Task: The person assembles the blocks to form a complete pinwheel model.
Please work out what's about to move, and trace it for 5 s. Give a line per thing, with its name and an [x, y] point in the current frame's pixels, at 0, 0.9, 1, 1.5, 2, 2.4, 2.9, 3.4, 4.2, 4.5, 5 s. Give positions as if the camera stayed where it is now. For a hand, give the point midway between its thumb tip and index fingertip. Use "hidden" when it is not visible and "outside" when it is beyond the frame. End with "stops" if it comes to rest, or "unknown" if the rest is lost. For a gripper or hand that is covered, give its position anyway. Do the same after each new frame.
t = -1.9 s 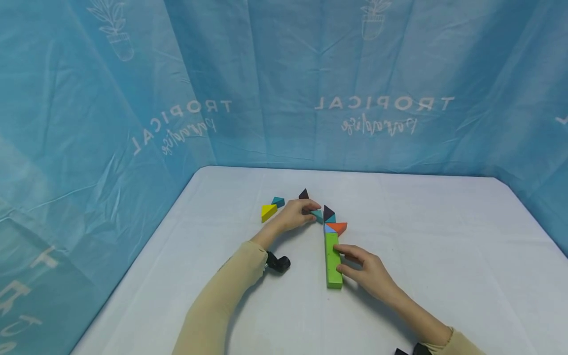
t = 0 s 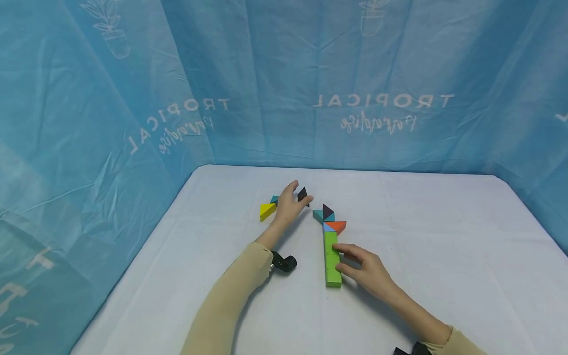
dark brown triangular block: [303, 194] [299, 195] [299, 196] [301, 205] [305, 217] [309, 218] stops
small teal triangular block: [275, 199] [275, 199] [275, 199] [275, 199] [275, 199] [275, 199] [275, 199] [275, 199] [275, 199] [276, 199] [292, 199]
left hand: [298, 189] [293, 194] [293, 193] [296, 201] [300, 213] [303, 215] [306, 214] [303, 208] [268, 195] [269, 194] [285, 195]

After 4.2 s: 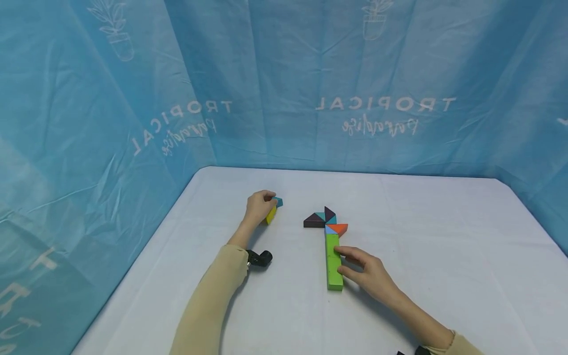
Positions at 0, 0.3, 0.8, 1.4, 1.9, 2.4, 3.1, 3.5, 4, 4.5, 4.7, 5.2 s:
small teal triangular block: [278, 202] [278, 201] [295, 201] [316, 224] [317, 231] [318, 231] [317, 231] [318, 231] stops
left hand: [270, 197] [271, 196] [288, 197] [308, 222] [309, 228] [310, 228] [307, 232] [308, 230] [310, 232] [313, 228] [313, 227] [308, 219]

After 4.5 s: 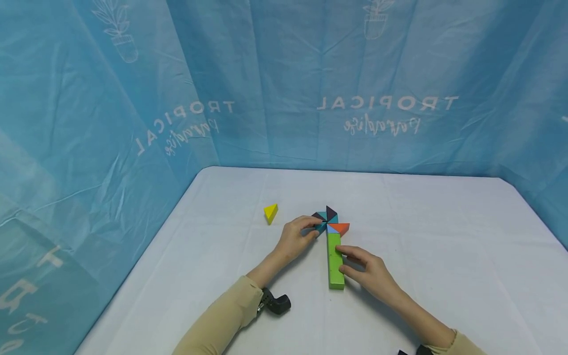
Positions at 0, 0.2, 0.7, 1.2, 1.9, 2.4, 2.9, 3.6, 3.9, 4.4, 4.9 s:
yellow triangular block: [270, 213] [270, 213] [270, 213] [270, 213] [271, 211] [297, 215] [318, 234] [319, 236] [321, 234] [323, 234] hidden
left hand: [314, 227] [315, 226] [310, 218] [262, 206] [264, 212] [287, 218] [309, 236] [312, 238] [315, 236] [314, 233] unknown

